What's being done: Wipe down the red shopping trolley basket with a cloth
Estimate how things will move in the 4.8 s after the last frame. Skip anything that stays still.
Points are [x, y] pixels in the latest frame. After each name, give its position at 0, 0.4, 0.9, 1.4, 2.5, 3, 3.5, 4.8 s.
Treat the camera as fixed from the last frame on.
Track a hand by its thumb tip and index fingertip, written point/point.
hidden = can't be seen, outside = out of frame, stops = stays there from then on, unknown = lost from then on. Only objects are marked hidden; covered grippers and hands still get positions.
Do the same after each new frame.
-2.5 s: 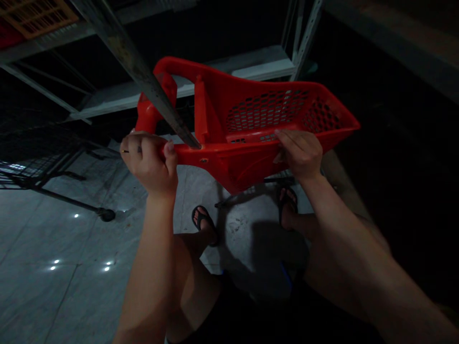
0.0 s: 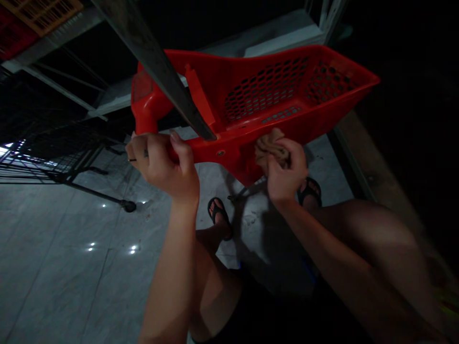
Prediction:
red shopping trolley: [247, 117] [251, 116] [249, 115] [251, 116] hidden hidden [244, 124] [234, 124]
tan cloth: [270, 148] [253, 162] [272, 138] [247, 159] [255, 157] [246, 161] hidden [243, 175]
right hand: [270, 156]/[270, 145] [254, 176]/[244, 169] [273, 155]/[262, 150] [257, 164]/[241, 154] [255, 156]/[254, 141] [249, 165]/[244, 158] unknown

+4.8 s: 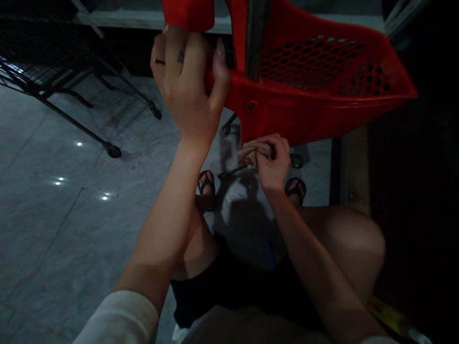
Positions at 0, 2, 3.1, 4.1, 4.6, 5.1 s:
red shopping trolley: [287, 81] [296, 88] [274, 82] [262, 77] stops
tan cloth: [255, 152] [262, 163] [269, 155] [345, 124] [340, 131] [342, 131]
left hand: [212, 58]/[209, 47] [200, 106]/[191, 64] [255, 157]/[273, 137] [251, 163]/[268, 143] [258, 162]/[276, 138] [280, 150]/[306, 133]
right hand: [258, 154]/[257, 145] [259, 164]/[265, 156] [265, 161]/[269, 152] [346, 128]/[355, 121] [341, 130]/[348, 122] [353, 122]/[343, 119]

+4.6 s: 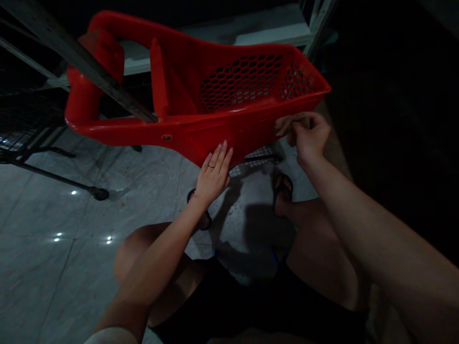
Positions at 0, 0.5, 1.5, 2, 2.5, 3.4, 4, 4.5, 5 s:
red shopping trolley: [204, 100] [203, 100] [203, 100] [199, 101] [197, 106] [192, 106] [188, 106] [173, 117] [161, 130]
tan cloth: [290, 125] [293, 125] [277, 129] hidden hidden [275, 138] [259, 137] [288, 112] [233, 142]
left hand: [226, 173]/[232, 148] [240, 157]/[255, 137] [237, 158]/[248, 144] [237, 157]/[246, 144] [235, 159]/[246, 145] [235, 160]/[245, 147] [234, 158]/[243, 144] [230, 160]/[236, 143] [224, 157]/[227, 135]
right hand: [291, 125]/[294, 116] [298, 115]/[291, 114] [270, 129]/[279, 121] unknown

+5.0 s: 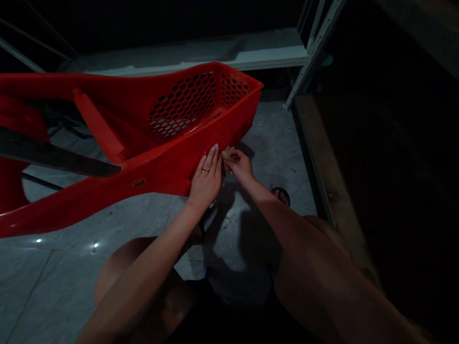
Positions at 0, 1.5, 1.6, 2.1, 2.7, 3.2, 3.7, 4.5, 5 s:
red shopping trolley: [154, 143] [45, 230] outside outside [47, 229] [88, 208] [68, 226] [65, 227] [59, 236]
tan cloth: [229, 157] [190, 210] [192, 216] [204, 191] [223, 212] [253, 149] [208, 144] [171, 85] hidden
left hand: [219, 174]/[224, 152] outside outside [142, 267]/[149, 242] [148, 231]/[154, 221] [222, 178]/[205, 176] [196, 211]/[189, 204] [207, 218]/[193, 218] [205, 224]/[193, 229]
right hand: [227, 159]/[230, 154] [186, 214]/[196, 206] [189, 223]/[199, 215] [193, 204]/[206, 194] [203, 237]/[224, 214] [247, 153]/[253, 128] [195, 150]/[223, 129] [153, 71]/[200, 58] unknown

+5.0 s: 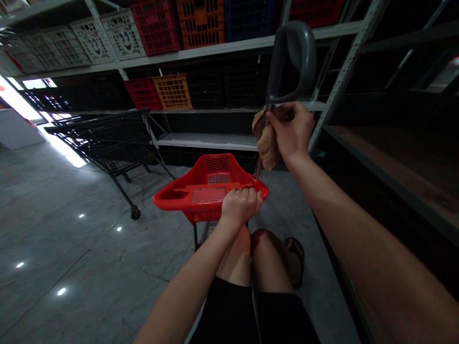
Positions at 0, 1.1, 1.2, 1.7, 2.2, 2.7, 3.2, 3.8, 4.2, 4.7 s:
red shopping trolley: [212, 189] [216, 192] [216, 191] [217, 192] [217, 192] [217, 192] [217, 192] [220, 188] [218, 194] [240, 188]
tan cloth: [266, 137] [259, 138] [255, 165] [267, 138] [269, 160] [263, 157] [262, 147] [269, 179] [226, 181] [261, 176]
left hand: [258, 192]/[250, 199] [269, 194]/[257, 201] [268, 194]/[257, 200] [270, 195]/[260, 203] [269, 195]/[258, 202] [268, 195]/[258, 202] [270, 195]/[259, 201] [222, 187]/[224, 185] [194, 193]/[195, 195] [229, 209]/[228, 193]
right hand: [263, 112]/[272, 115] [259, 150]/[260, 132] [260, 163]/[256, 149] [265, 136]/[268, 122] [272, 155]/[270, 141] [267, 160]/[266, 147] [268, 124]/[273, 122] [273, 183]/[266, 178] [223, 194]/[211, 186] [269, 184]/[258, 179]

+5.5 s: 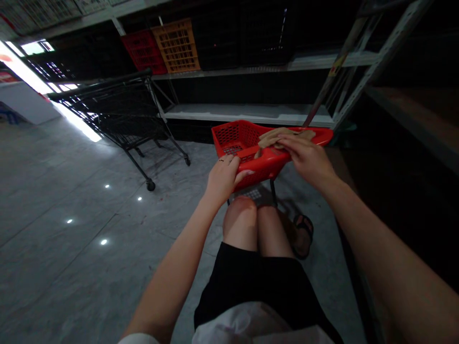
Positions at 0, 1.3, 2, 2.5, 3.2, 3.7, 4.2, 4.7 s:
red shopping trolley: [255, 153] [247, 152] [260, 157] [277, 156] [286, 155] [297, 156] [306, 156] [301, 155]
tan cloth: [281, 139] [296, 133] [301, 151] [319, 148] [325, 152] [312, 163] [318, 170] [325, 162]
left hand: [252, 169]/[240, 167] [296, 155]/[308, 145] [255, 170]/[261, 164] [283, 170]/[283, 169] [246, 174]/[239, 179] [275, 179]/[263, 189] [282, 187]/[269, 190] [276, 188]/[260, 189]
right hand: [287, 149]/[272, 144] [309, 136]/[296, 135] [293, 169]/[275, 160] [311, 161]/[298, 153] [299, 170]/[284, 166] [309, 179]/[293, 166] [311, 183]/[296, 174] [316, 172]/[302, 167]

